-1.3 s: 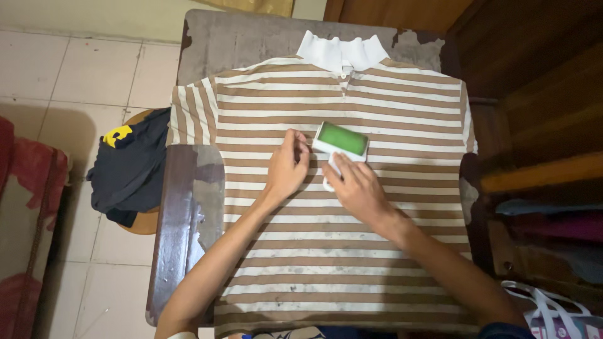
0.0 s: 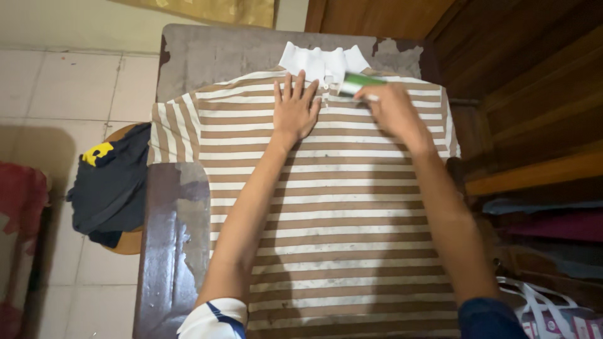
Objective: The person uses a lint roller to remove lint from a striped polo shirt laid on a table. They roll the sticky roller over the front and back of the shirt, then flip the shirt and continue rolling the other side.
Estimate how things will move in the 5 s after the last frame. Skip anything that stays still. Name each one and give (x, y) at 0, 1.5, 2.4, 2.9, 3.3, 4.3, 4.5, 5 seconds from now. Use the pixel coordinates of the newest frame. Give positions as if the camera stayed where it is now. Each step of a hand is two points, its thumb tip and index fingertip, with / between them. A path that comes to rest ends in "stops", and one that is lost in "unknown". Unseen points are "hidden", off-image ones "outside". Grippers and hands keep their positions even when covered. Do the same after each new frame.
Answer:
green and white lint roller: (362, 88) (406, 123) (407, 95) (426, 182) (429, 78) (437, 141) (440, 191) (439, 237)
left hand: (319, 101)/(316, 80) (351, 103)/(347, 84) (359, 108)/(357, 86) (362, 106)/(358, 84) (361, 106)/(358, 86) (387, 166)/(386, 136) (386, 185)/(388, 156) (384, 231)/(387, 197)
right hand: (368, 100)/(355, 99) (411, 133)/(405, 132) (423, 109)/(416, 103) (445, 195)/(437, 189) (436, 85)/(433, 79) (447, 158)/(442, 152) (455, 204)/(449, 197) (459, 251)/(453, 249)

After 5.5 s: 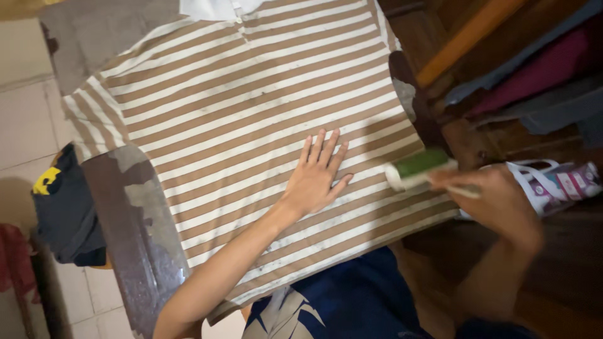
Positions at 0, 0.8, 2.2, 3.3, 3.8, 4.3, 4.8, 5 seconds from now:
green and white lint roller: (420, 171) (390, 117) (403, 195) (386, 224) (352, 77) (373, 201) (342, 110) (330, 54)
left hand: (351, 176)/(345, 141) (350, 178)/(345, 142) (356, 180)/(347, 140) (318, 146)/(307, 120) (313, 148)/(311, 134) (310, 153)/(305, 143) (230, 191)/(207, 167) (216, 194)/(188, 172)
right hand: (445, 192)/(435, 182) (411, 134)/(402, 129) (425, 204)/(409, 198) (405, 236)/(394, 238) (362, 87)/(352, 88) (390, 214)/(380, 220) (361, 112)/(349, 114) (337, 70)/(326, 67)

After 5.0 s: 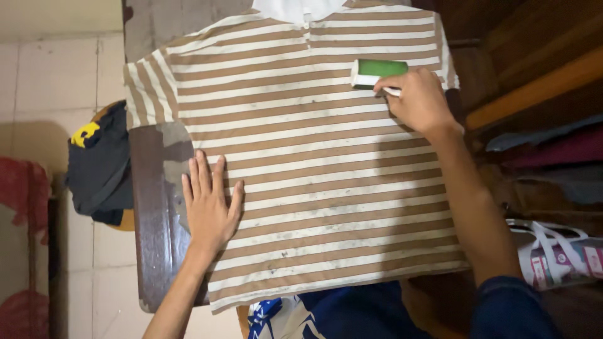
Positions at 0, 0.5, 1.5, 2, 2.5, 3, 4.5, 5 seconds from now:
green and white lint roller: (380, 75) (377, 230) (363, 183) (349, 91) (344, 38) (349, 6) (328, 56) (307, 80)
left hand: (240, 184)/(219, 157) (233, 179)/(208, 156) (186, 86)/(166, 76) (187, 85)/(167, 75) (185, 83)/(164, 74) (184, 83)/(167, 74) (148, 80)/(148, 79) (148, 80)/(150, 80)
right hand: (383, 92)/(373, 87) (394, 244)/(385, 247) (379, 193)/(367, 199) (372, 93)/(357, 95) (358, 37)/(346, 33) (353, 29)/(340, 23) (337, 48)/(328, 54) (322, 73)/(311, 85)

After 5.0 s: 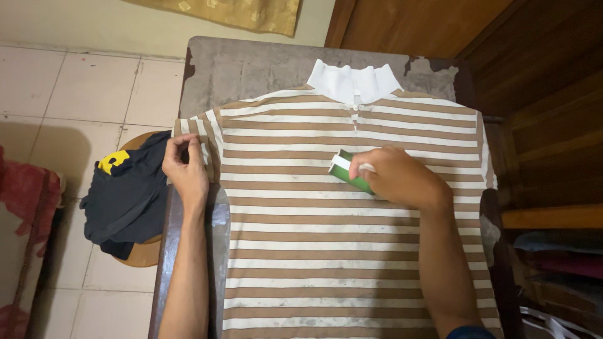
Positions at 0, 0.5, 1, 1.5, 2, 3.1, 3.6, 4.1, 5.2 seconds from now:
green and white lint roller: (352, 170) (364, 128) (374, 107) (368, 120) (374, 124) (360, 170) (340, 107) (341, 159) (315, 134)
left hand: (193, 139)/(194, 138) (194, 139)/(196, 139) (194, 138)/(197, 140) (195, 138)/(197, 138) (196, 137)/(198, 139) (197, 136)/(199, 137) (198, 135)/(200, 136) (199, 134)/(203, 136) (206, 133)/(209, 134)
right hand: (370, 168)/(356, 175) (363, 152)/(351, 152) (373, 130)/(364, 127) (378, 125)/(366, 128) (385, 126)/(374, 130) (377, 173)/(366, 184) (351, 137)/(334, 138) (369, 166)/(352, 173) (337, 143)/(321, 149)

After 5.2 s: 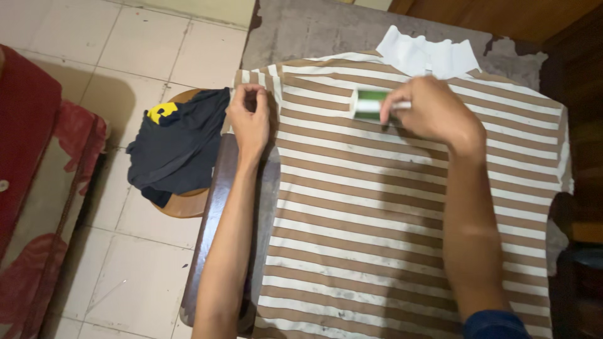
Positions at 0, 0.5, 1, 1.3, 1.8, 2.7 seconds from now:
green and white lint roller: (374, 105) (365, 120) (361, 98) (360, 74) (342, 93) (341, 93)
right hand: (396, 118)/(378, 122) (378, 126)/(366, 133) (381, 115)/(362, 119) (375, 100)/(360, 101) (365, 110)/(347, 111) (368, 105)/(347, 112)

